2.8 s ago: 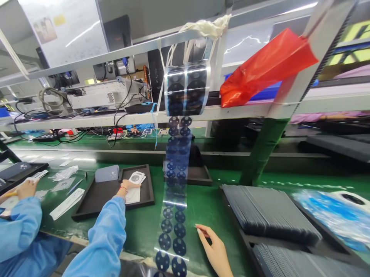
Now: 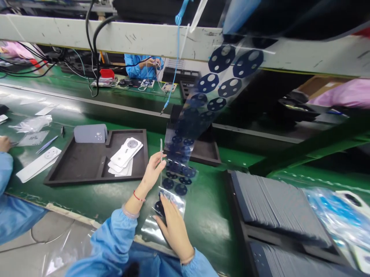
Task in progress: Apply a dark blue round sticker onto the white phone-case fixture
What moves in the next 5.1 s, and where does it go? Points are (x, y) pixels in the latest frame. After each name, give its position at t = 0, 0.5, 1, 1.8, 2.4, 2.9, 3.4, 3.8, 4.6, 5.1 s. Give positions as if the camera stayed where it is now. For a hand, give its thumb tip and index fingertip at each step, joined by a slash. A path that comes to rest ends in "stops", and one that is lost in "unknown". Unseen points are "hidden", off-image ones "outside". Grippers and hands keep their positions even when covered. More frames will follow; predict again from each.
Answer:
white phone back case: (161, 158) (156, 170) (159, 174) (164, 181) (167, 186) (175, 190) (181, 200) stops
dark blue round sticker: hidden hidden (168, 201) (181, 178) (183, 184) (198, 186) (186, 185) stops
clear strip of dark blue stickers: (182, 146) (183, 147) (183, 148) (187, 145) (192, 145) (192, 149) stops
left hand: (165, 161)/(167, 157) (155, 168)/(164, 165) (155, 172)/(167, 169) (159, 173)/(173, 175) (163, 180)/(177, 179) (181, 187)/(171, 180) (182, 193)/(181, 187) stops
right hand: (156, 215)/(161, 195) (159, 215)/(164, 194) (170, 204)/(166, 196) (182, 182)/(179, 178) (186, 182)/(186, 181) (198, 184)/(197, 184) (188, 184)/(189, 185) stops

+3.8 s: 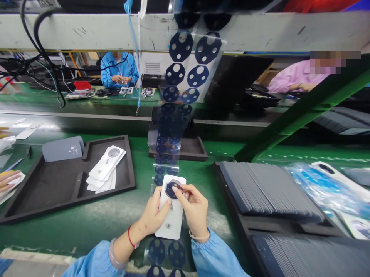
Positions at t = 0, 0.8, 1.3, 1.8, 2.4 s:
right hand: (175, 189)/(176, 189) (176, 189)/(177, 189) (176, 188)/(177, 189) (176, 190)/(176, 190) (169, 190)/(191, 171)

